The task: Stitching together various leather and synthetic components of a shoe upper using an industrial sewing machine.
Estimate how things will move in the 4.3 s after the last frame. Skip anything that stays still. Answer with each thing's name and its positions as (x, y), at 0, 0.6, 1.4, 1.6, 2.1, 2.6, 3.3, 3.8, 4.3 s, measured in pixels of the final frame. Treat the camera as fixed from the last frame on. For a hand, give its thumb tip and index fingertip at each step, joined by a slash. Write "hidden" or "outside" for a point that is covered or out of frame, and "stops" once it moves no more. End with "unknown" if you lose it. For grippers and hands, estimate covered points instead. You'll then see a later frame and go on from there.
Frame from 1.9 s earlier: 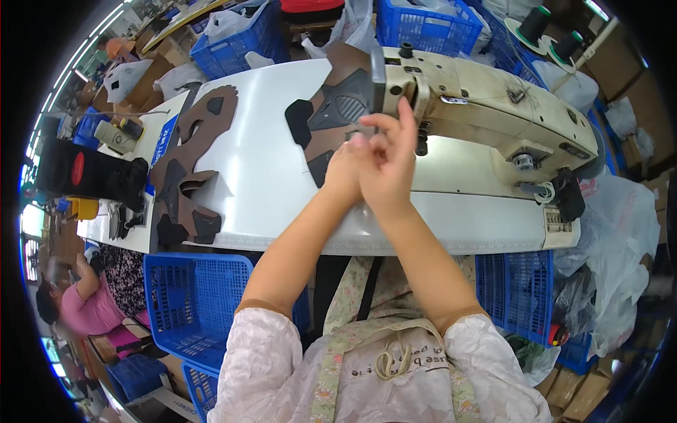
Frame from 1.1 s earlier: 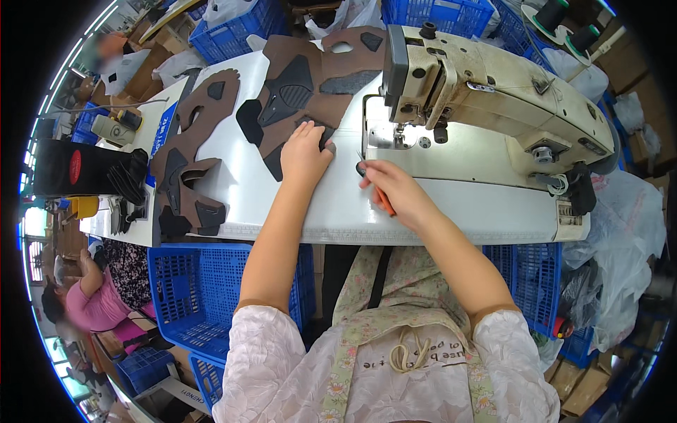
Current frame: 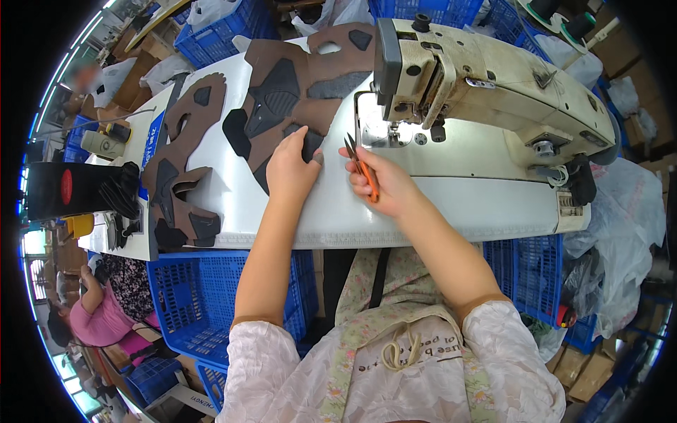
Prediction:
orange-handled thread snips: (364, 171) (366, 183) (330, 234) (353, 248) (351, 248) (337, 242) (302, 362) (298, 373) (302, 377)
brown shoe upper with black and grey patches: (290, 100) (328, 18) (260, 240) (273, 247) (288, 244) (287, 245) (244, 278) (243, 268) (249, 254)
left hand: (317, 155)/(303, 130) (284, 33)/(281, 33) (240, 301)/(232, 271) (258, 313)/(249, 278) (274, 317)/(263, 278) (278, 317)/(265, 278) (234, 238)/(230, 231) (227, 231)/(222, 223) (229, 217)/(231, 200)
right hand: (363, 149)/(346, 154) (364, 163)/(341, 165) (324, 251)/(312, 216) (345, 264)/(341, 236) (352, 261)/(357, 240) (344, 250)/(351, 234) (320, 357)/(293, 358) (321, 362)/(300, 370) (327, 369)/(308, 379)

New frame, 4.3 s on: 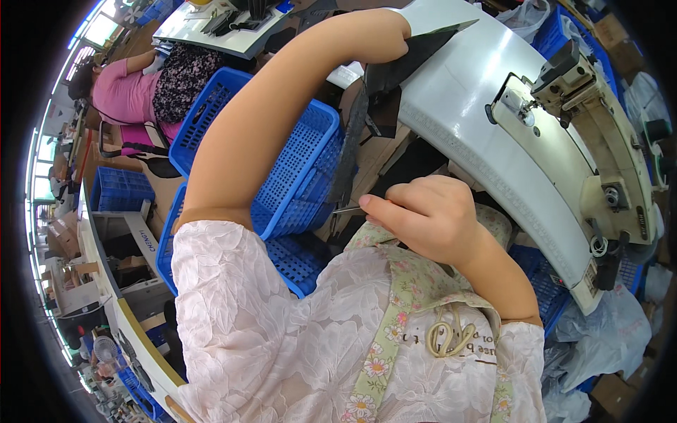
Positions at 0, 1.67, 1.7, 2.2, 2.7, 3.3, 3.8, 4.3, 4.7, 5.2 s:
orange-handled thread snips: (352, 209) (475, 217) (475, 216) (532, 207) (518, 149) (521, 157) (514, 154) (511, 161) (510, 150) (505, 146)
brown shoe upper with black and grey patches: (370, 90) (420, 151) (420, 151) (414, 147) (270, 138) (195, 283) (240, 280) (229, 246) stops
left hand: (393, 47)/(395, 45) (508, 105)/(505, 105) (508, 106)/(506, 106) (504, 98)/(506, 97) (228, 142)/(231, 120) (245, 270)/(244, 269) (293, 259)/(284, 257) (223, 267)/(224, 270) (266, 110)/(264, 105) (421, 93)/(427, 82)
right hand: (379, 223)/(369, 207) (484, 244)/(494, 239) (483, 239)/(495, 241) (519, 216)/(531, 185) (521, 125)/(518, 123) (522, 134)/(520, 127) (516, 134)/(515, 125) (511, 146)/(514, 136) (508, 153)/(513, 143) (502, 153)/(507, 144)

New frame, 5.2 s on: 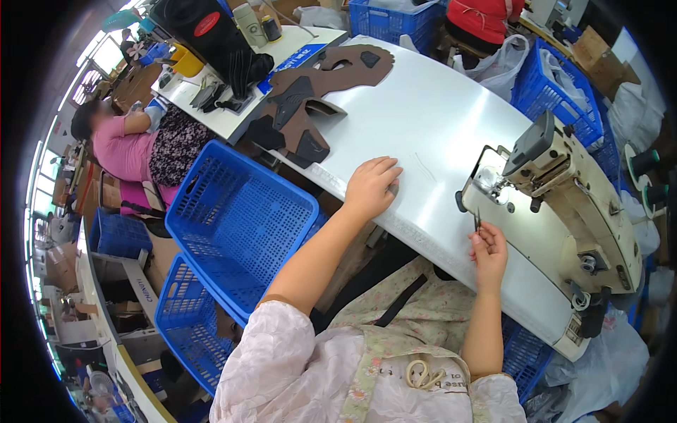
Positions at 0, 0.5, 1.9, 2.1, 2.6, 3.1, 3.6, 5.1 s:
orange-handled thread snips: (477, 227) (476, 222) (532, 283) (550, 282) (604, 311) (554, 342) (467, 317) (482, 291)
brown shoe upper with black patches: (298, 97) (298, 97) (298, 97) (298, 97) (298, 97) (298, 97) (298, 97) (319, 86)
left hand: (394, 182)/(400, 170) (413, 179)/(420, 164) outside outside outside outside outside (308, 98)/(312, 95)
right hand: (473, 236)/(480, 223) (471, 231)/(475, 219) (530, 290)/(534, 274) (550, 292)/(555, 275) (598, 319)/(610, 294) (544, 353)/(555, 334) (467, 305)/(467, 291) (478, 303)/(472, 290)

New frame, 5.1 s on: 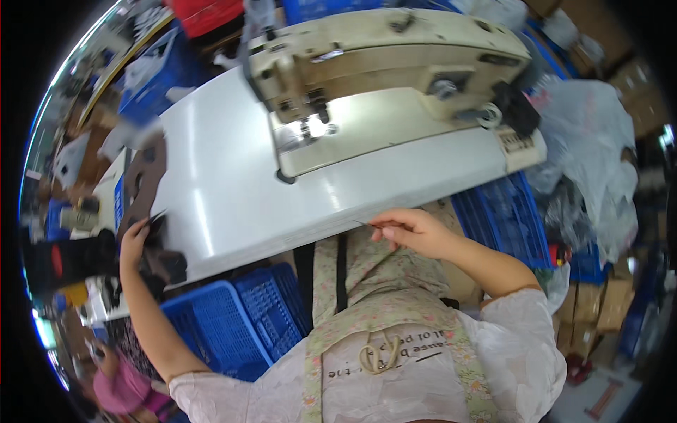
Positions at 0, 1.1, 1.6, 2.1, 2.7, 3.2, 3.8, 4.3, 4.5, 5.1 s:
orange-handled thread snips: (372, 225) (507, 150) (511, 142) stops
brown shoe upper with black patches: (143, 211) (244, 229) (234, 225) (237, 223) (236, 227) (306, 246) (320, 244) (335, 229) (340, 217) (338, 199)
pointed black patch piece: hidden hidden hidden hidden (522, 102) (537, 144) (436, 208) (462, 215) (457, 223) (362, 171)
left hand: (147, 227)/(148, 220) (240, 243)/(243, 224) (251, 234)/(251, 216) (251, 233)/(249, 216) (255, 231)/(252, 216) (275, 220)/(274, 197) (288, 201)/(290, 175) (288, 237)/(303, 188) (291, 215)/(315, 175) (311, 223)/(325, 165)
right hand: (385, 232)/(372, 226) (506, 152)/(503, 140) (515, 106)/(530, 103) (509, 105)/(525, 103) (514, 101)/(530, 100) (531, 134)/(518, 128) (447, 214)/(409, 206) (474, 217)/(445, 204) (458, 235)/(447, 208) (364, 193)/(367, 156)

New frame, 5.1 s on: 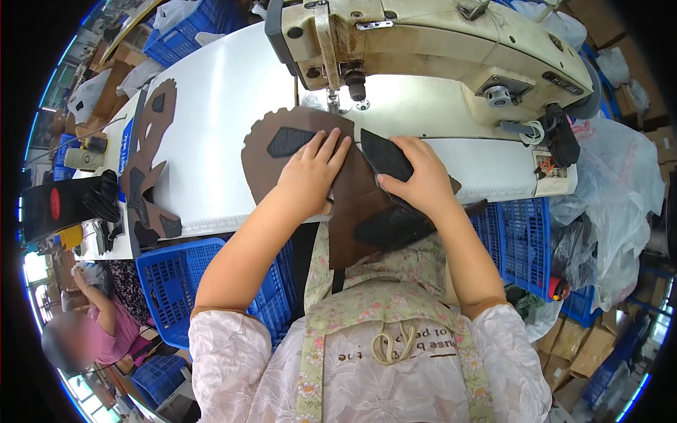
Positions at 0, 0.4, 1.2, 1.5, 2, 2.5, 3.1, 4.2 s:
brown shoe upper with black patches: (354, 190) (355, 194) (352, 187) (358, 188) (359, 185) (356, 176) stops
pointed black patch piece: (386, 157) (390, 151) (371, 140) (359, 133) (357, 130) (354, 120) (354, 118) (350, 116)
left hand: (321, 198)/(348, 141) (325, 197)/(340, 140) (321, 159)/(334, 129) (328, 160)/(338, 131) (330, 156)/(343, 126) (320, 143)/(341, 113) stops
right hand: (383, 180)/(395, 142) (383, 172)/(396, 133) (375, 157)/(379, 129) (367, 147)/(369, 124) (367, 146)/(366, 126) (363, 131)/(362, 115) (362, 127)/(361, 114) (366, 136)/(362, 117)

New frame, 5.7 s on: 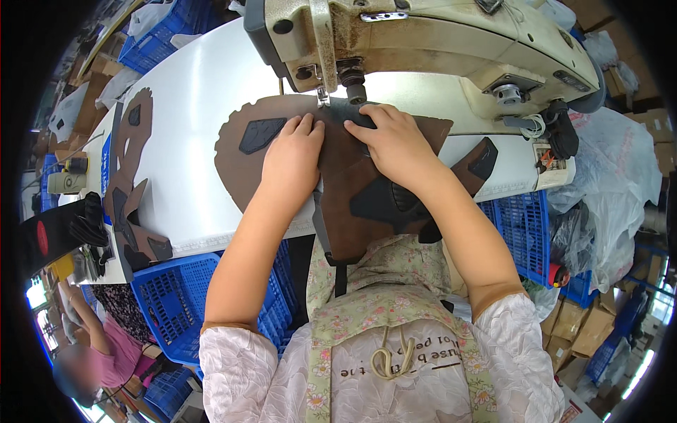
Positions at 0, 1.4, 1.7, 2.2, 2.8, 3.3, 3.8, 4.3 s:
brown shoe upper with black patches: (347, 174) (337, 167) (329, 154) (317, 146) (317, 144) (320, 136) (324, 130) (322, 124)
pointed black patch piece: (349, 114) (353, 113) (354, 110) (349, 109) (348, 107) (344, 99) stops
left hand: (302, 156)/(321, 123) (315, 152)/(313, 124) (305, 139)/(307, 117) (295, 136)/(297, 109) (302, 142)/(301, 111) (308, 132)/(304, 106) (311, 149)/(302, 113) (311, 137)/(302, 103)
right hand: (370, 146)/(351, 126) (372, 148)/(356, 138) (361, 147)/(347, 134) (344, 157)/(341, 144) (337, 157)/(343, 144) (345, 138)/(354, 127) (350, 133)/(358, 126) (349, 120)/(360, 117)

